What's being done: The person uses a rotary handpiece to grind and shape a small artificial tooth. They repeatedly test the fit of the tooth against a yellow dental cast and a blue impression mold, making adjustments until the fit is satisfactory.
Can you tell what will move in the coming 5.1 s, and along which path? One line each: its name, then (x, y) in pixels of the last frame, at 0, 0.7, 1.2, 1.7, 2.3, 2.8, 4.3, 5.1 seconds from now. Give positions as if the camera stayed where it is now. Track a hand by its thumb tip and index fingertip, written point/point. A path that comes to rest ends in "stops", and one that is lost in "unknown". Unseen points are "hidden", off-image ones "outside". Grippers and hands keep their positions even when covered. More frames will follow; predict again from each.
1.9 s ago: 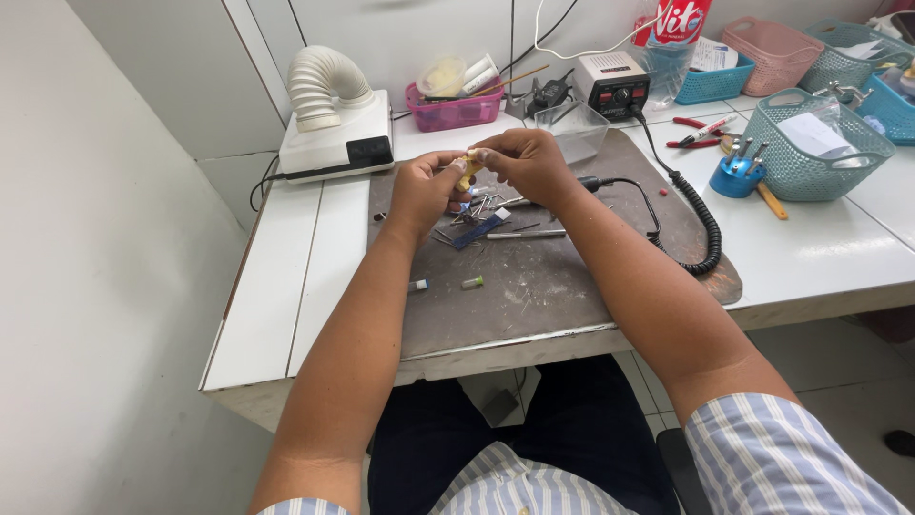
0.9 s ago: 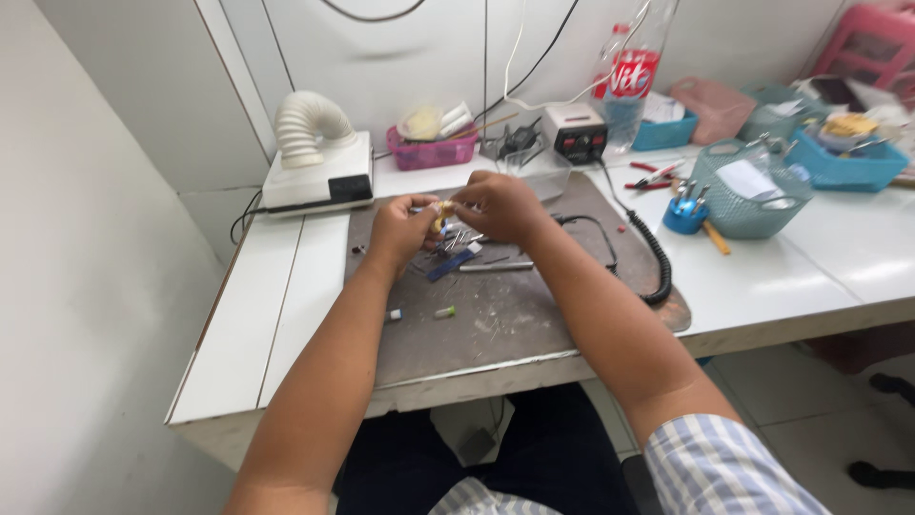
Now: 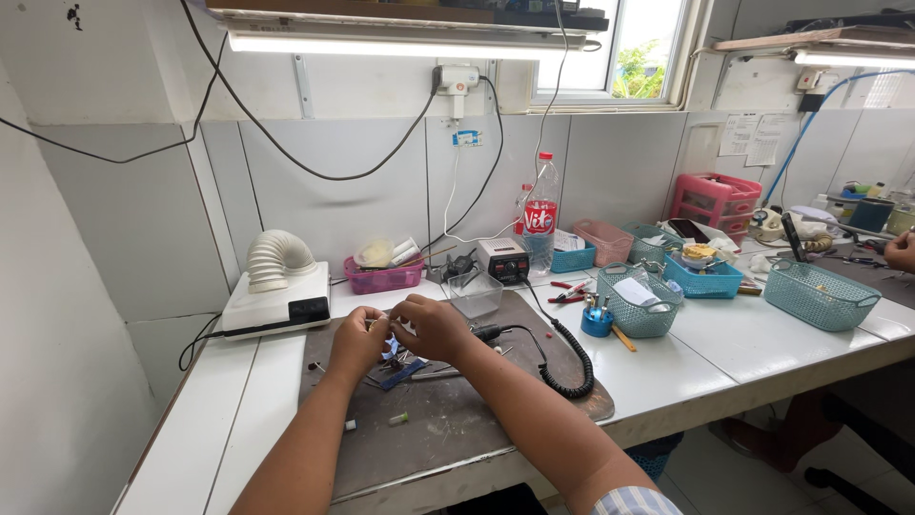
yellow dental cast: hidden (381, 312) (388, 301) (387, 298) (390, 298) (393, 295) (356, 287) (376, 286)
blue dental mold: (393, 348) (393, 348) (393, 348) (393, 348) (393, 348) (393, 348) (395, 320) (443, 289)
left hand: (388, 317)/(386, 319) (388, 308)/(385, 305) (396, 311)/(386, 289) (394, 308)/(387, 287) (397, 308)/(391, 287) (402, 303)/(396, 289) (335, 280)/(366, 276) (366, 282)/(374, 283)
right hand: (391, 327)/(393, 318) (395, 310)/(398, 311) (399, 304)/(402, 292) (400, 307)/(398, 286) (401, 307)/(403, 286) (405, 296)/(407, 288) (391, 327)/(403, 297) (470, 262)/(449, 258)

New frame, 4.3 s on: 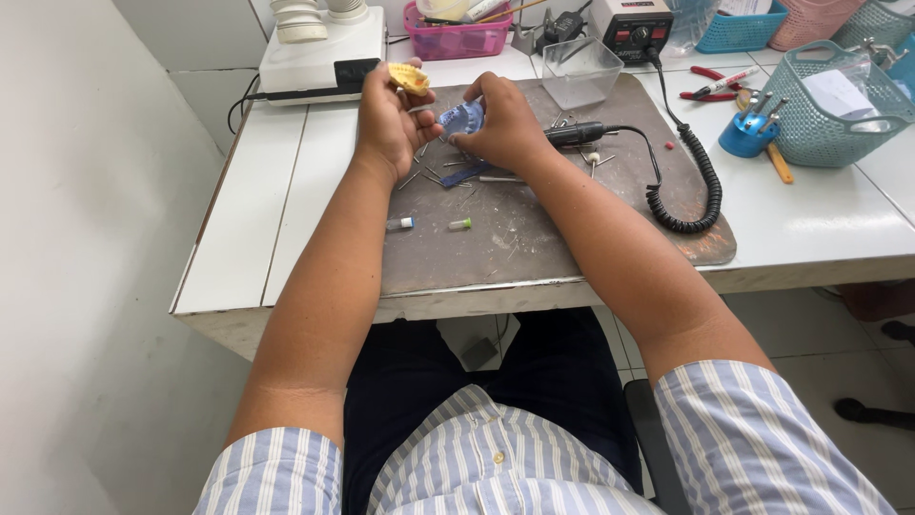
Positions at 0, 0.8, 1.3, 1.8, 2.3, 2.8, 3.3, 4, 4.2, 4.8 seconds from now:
yellow dental cast: (409, 79) (436, 78) (449, 90) (459, 93) (458, 92) (452, 81) (445, 77) (475, 97) (467, 108) (441, 83)
blue dental mold: (460, 119) (550, 66) (489, 66) (476, 79) (470, 84) (465, 79) (460, 73) (459, 80) (445, 91) (421, 72)
left hand: (380, 65)/(422, 63) (421, 69)/(434, 75) (441, 79)/(450, 86) (455, 82)/(459, 89) (457, 84)/(458, 87) (461, 87)/(452, 81) (459, 90)/(438, 62) (486, 129)/(448, 44) (488, 133)/(468, 45) (467, 83)/(423, 30)
right hand: (454, 140)/(473, 99) (576, 47)/(544, 41) (521, 43)/(486, 34) (490, 73)/(472, 43) (480, 87)/(471, 45) (476, 92)/(466, 47) (471, 90)/(462, 47) (484, 105)/(474, 59) (477, 118)/(465, 63) (451, 102)/(461, 65)

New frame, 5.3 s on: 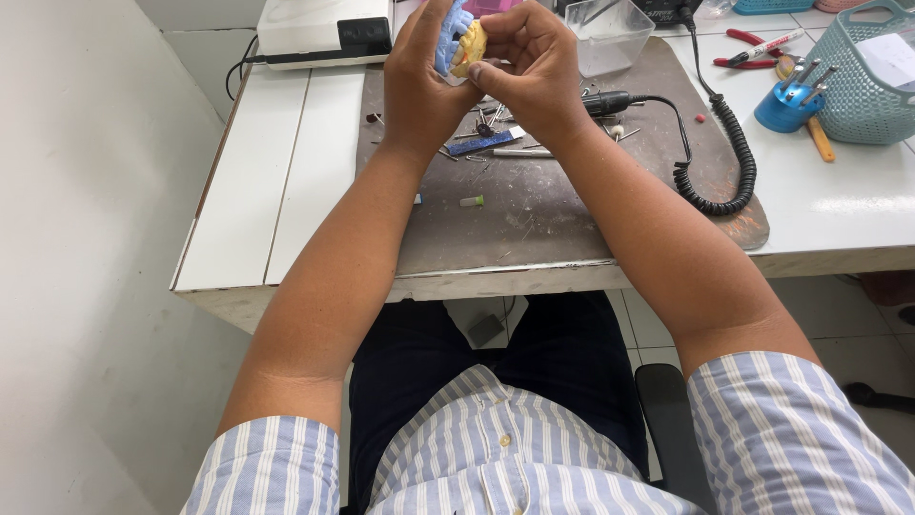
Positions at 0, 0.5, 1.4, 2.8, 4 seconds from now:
yellow dental cast: (469, 49) (475, 51) (469, 60) (482, 91) (468, 73)
blue dental mold: (450, 37) (455, 46) (448, 52) (468, 76) (452, 63)
left hand: (497, 66)/outside (498, 92)/outside (507, 81)/outside (501, 90)/(487, 29) (509, 71)/(460, 11)
right hand: (472, 67)/(484, 31) (478, 68)/(492, 32) (471, 78)/(484, 44) (520, 28)/(510, 59) (488, 77)/(486, 49)

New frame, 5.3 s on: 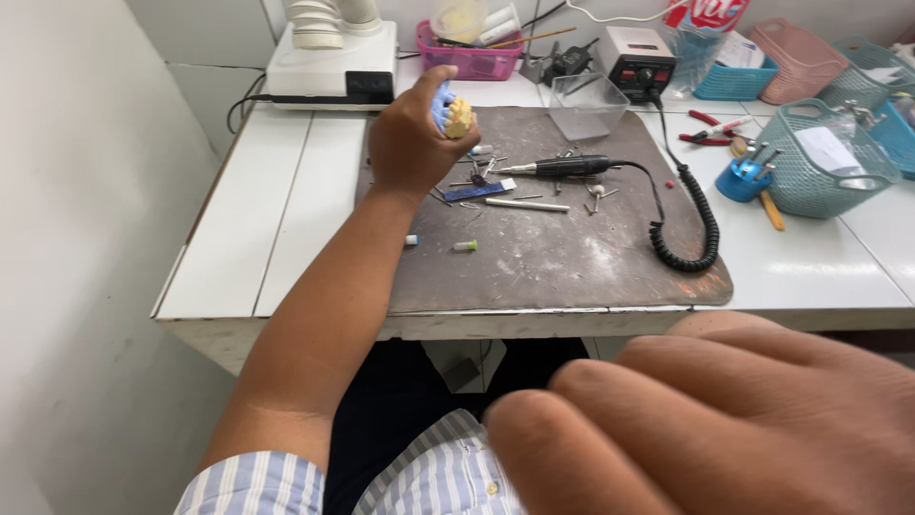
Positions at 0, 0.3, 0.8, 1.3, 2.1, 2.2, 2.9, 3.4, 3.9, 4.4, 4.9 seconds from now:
yellow dental cast: (457, 119) (462, 117) (481, 122) (475, 182) (470, 191) (470, 192) (474, 188) (473, 184) (461, 189) (442, 149) (462, 173)
blue dental mold: (442, 106) (445, 105) (463, 109) (472, 165) (465, 184) (465, 184) (468, 179) (477, 163) (456, 179) (452, 142) (455, 191)
left hand: (474, 114)/(452, 68) (478, 114)/(454, 68) (502, 124)/(488, 68) (486, 201)/(506, 148) (487, 209)/(488, 151) (486, 209)/(487, 150) (489, 202)/(489, 151) (493, 196)/(492, 139) (476, 207)/(484, 159) (437, 135)/(478, 145) (456, 148)/(480, 173)
right hand: (533, 468)/(576, 457) (492, 447)/(537, 458) (590, 447)/(569, 393) (502, 208)/(486, 118) (515, 225)/(501, 164) (516, 227)/(501, 168) (499, 209)/(500, 171) (500, 232)/(503, 185) (498, 224)/(497, 186) (503, 219)/(489, 180) (498, 210)/(487, 161)

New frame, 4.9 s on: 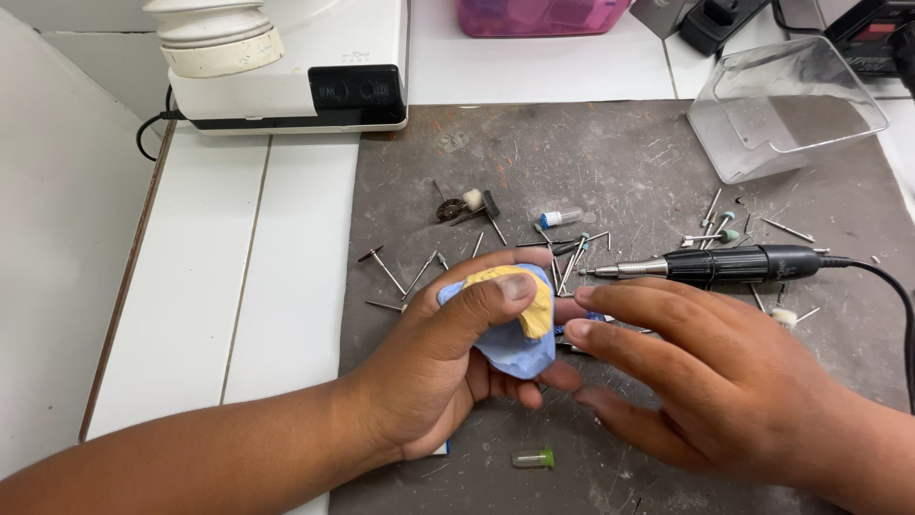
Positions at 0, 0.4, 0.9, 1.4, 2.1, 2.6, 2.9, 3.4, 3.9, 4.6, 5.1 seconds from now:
yellow dental cast: (520, 296) (534, 306) (529, 377) (547, 386) (584, 347) (598, 360) (600, 360) (603, 370) (606, 371) (606, 371) (606, 381)
blue dental mold: (508, 336) (520, 350) (508, 344) (534, 364) (559, 339) (569, 351) (568, 355) (567, 369) (568, 373) (562, 367) (566, 376)
small white artificial tooth piece: hidden hidden (508, 370) (529, 383) (559, 362) (571, 379) (573, 383) (577, 392) (580, 390) (580, 390) (579, 403)
left hand: (513, 277)/(551, 266) (519, 272)/(577, 288) (556, 410)/(561, 283) (566, 416)/(579, 296) (564, 428)/(574, 245) (567, 425)/(574, 258) (565, 439)/(573, 270) (568, 451)/(580, 281) (569, 452)/(583, 298) (566, 456)/(571, 275) (568, 460)/(579, 295)
right hand: (591, 400)/(580, 323) (584, 402)/(565, 313) (591, 425)/(587, 356) (581, 428)/(593, 345) (591, 414)/(608, 309) (606, 434)/(623, 316) (617, 434)/(624, 325) (612, 442)/(634, 330) (618, 445)/(627, 330) (618, 441)/(622, 319) (598, 442)/(625, 335)

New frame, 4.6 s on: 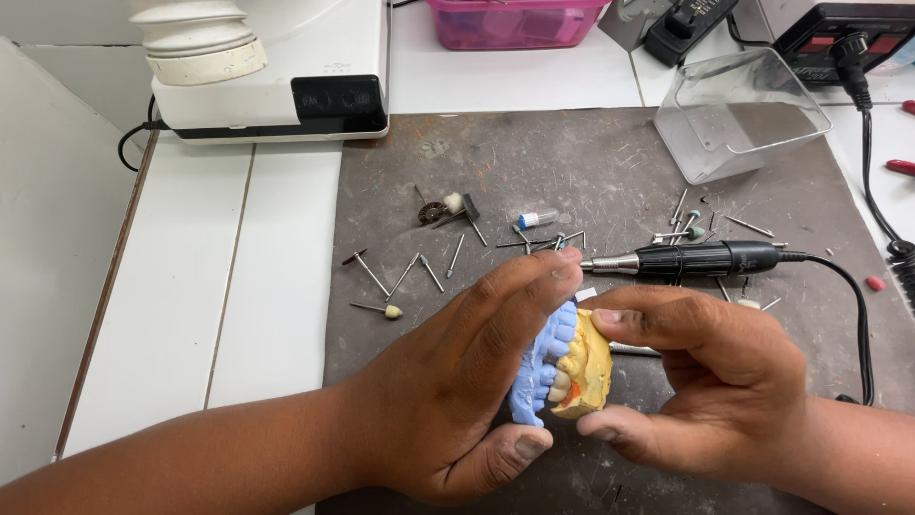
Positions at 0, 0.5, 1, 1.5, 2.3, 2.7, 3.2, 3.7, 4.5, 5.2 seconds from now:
yellow dental cast: (585, 366) (585, 375) (583, 369) (578, 375) (574, 370) (579, 363) (573, 373) (577, 360) (579, 361) (620, 286)
blue dental mold: (542, 362) (546, 371) (542, 363) (539, 361) (536, 356) (538, 357) (535, 355) (536, 355) (539, 357) (471, 305)
small white artificial tooth piece: (560, 386) (560, 398) (556, 389) (552, 395) (549, 389) (554, 382) (548, 392) (551, 377) (554, 379) (647, 270)
left hand: (547, 448)/(548, 274) (550, 452)/(556, 292) (542, 445)/(550, 280) (540, 442)/(547, 281) (540, 437)/(545, 278) (538, 434)/(542, 277) (537, 427)/(541, 267) (537, 427)/(542, 269) (540, 427)/(550, 268) (439, 247)/(505, 255)
right hand: (598, 434)/(599, 316) (579, 436)/(601, 330) (587, 439)/(604, 332) (582, 442)/(598, 331) (579, 436)/(599, 331) (583, 429)/(608, 323) (581, 443)/(597, 332) (583, 424)/(604, 320) (589, 423)/(611, 325) (686, 255)/(590, 267)

